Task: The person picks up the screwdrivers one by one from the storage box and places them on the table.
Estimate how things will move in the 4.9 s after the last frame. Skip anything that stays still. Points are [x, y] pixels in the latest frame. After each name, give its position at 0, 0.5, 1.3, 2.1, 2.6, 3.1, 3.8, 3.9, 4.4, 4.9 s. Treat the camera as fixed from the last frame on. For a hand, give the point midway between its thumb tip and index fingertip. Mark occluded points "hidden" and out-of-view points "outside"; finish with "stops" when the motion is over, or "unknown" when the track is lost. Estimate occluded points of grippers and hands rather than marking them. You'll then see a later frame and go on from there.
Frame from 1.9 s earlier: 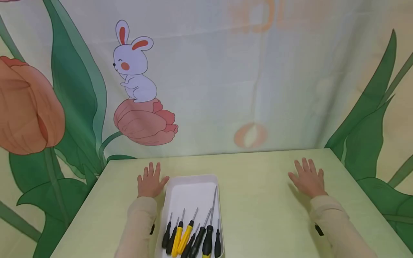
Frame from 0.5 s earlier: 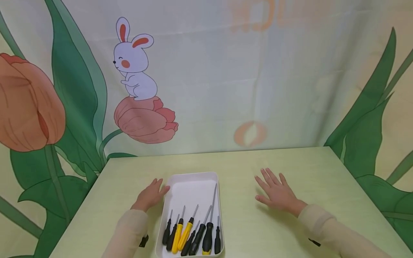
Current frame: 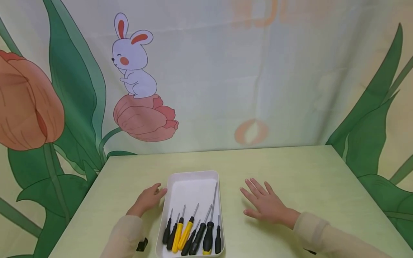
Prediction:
small black screwdriver: [218, 238] [218, 238] [218, 238] [218, 238] [218, 238] [218, 238] [218, 241] [218, 241] [217, 242] [216, 250]
left hand: [164, 180] [166, 186] [168, 195] stops
right hand: [234, 192] [225, 202] [217, 211] [212, 216] [209, 215] [207, 218] [210, 224] stops

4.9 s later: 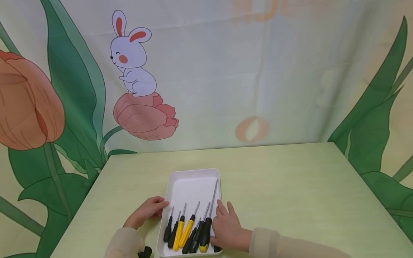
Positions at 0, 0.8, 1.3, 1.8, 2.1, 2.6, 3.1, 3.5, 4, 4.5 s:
small black screwdriver: [217, 248] [219, 247] [219, 247] [217, 240] [211, 225] [211, 218] [217, 207] [223, 202] [230, 200] [236, 196]
right hand: [209, 222] [210, 222] [209, 223] [208, 216] [208, 212] [205, 206] [210, 196] [216, 191] [221, 189] [226, 186]

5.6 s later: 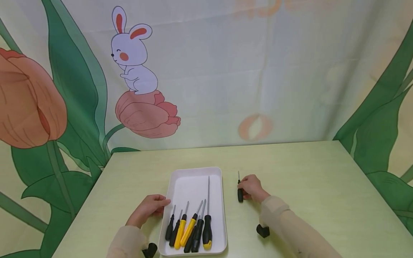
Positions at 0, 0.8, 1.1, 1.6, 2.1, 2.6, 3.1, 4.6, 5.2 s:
right hand: [230, 180] [231, 181] [231, 181] [233, 180] [234, 186] [225, 191] [215, 197] [204, 209] [202, 213]

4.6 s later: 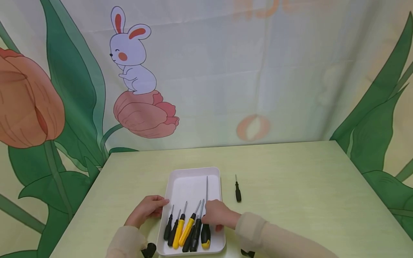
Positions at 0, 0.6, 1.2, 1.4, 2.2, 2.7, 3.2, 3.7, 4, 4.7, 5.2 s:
long screwdriver with black and yellow handle: [206, 219] [206, 218] [207, 217] [207, 217] [204, 211] [204, 209] [206, 212] [209, 213] [213, 213] [229, 197] [241, 188]
right hand: [202, 209] [201, 213] [201, 211] [201, 211] [201, 205] [199, 204] [200, 206] [204, 208] [209, 207] [221, 193] [232, 184]

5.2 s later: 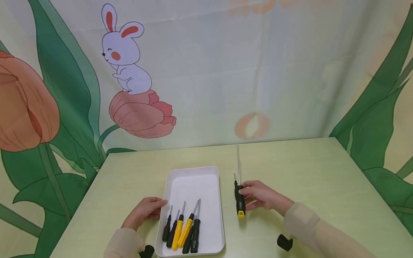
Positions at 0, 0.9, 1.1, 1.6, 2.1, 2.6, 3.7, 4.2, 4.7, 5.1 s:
long screwdriver with black and yellow handle: [240, 188] [248, 181] [248, 180] stops
right hand: [230, 184] [238, 178] [238, 177] [236, 176] [236, 176] [236, 175] [235, 175] [237, 174] [239, 174] [240, 170]

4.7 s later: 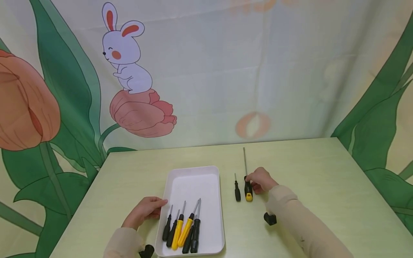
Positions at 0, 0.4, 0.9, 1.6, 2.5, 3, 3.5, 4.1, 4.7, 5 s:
right hand: [240, 174] [241, 170] [237, 167] [225, 175] [204, 195] [199, 203] [195, 210] [195, 215] stops

